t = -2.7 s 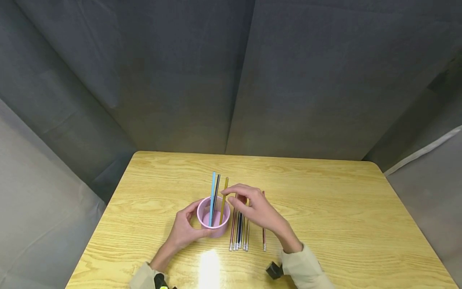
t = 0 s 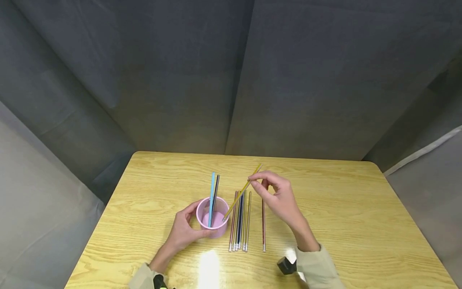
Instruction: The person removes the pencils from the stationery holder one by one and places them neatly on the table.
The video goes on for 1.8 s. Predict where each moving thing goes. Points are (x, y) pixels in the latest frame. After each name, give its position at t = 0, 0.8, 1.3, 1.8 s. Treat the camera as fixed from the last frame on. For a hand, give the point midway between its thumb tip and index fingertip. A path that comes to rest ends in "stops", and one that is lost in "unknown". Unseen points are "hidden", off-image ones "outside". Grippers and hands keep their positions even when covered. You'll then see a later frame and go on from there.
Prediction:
yellow pencil: (243, 192) (255, 216) (254, 219) (254, 220)
right hand: (262, 182) (265, 198) (263, 200) (262, 202)

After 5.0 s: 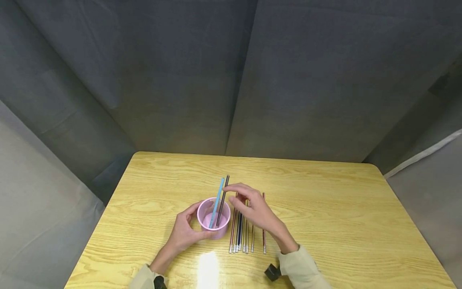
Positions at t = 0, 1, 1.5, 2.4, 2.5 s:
black pencil: (222, 201) (233, 195) (243, 190) (260, 211) (260, 212)
right hand: (236, 193) (248, 185) (259, 178) (266, 192) (266, 193)

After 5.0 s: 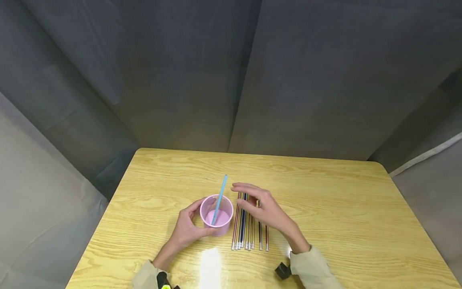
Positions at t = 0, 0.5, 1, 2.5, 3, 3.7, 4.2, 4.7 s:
light blue pencil: (219, 200) (220, 200) (219, 200) (234, 195) (243, 189) (256, 203) (259, 214) (258, 220)
right hand: (245, 194) (233, 198) (234, 197) (249, 188) (261, 180) (266, 188) (266, 198) (265, 201)

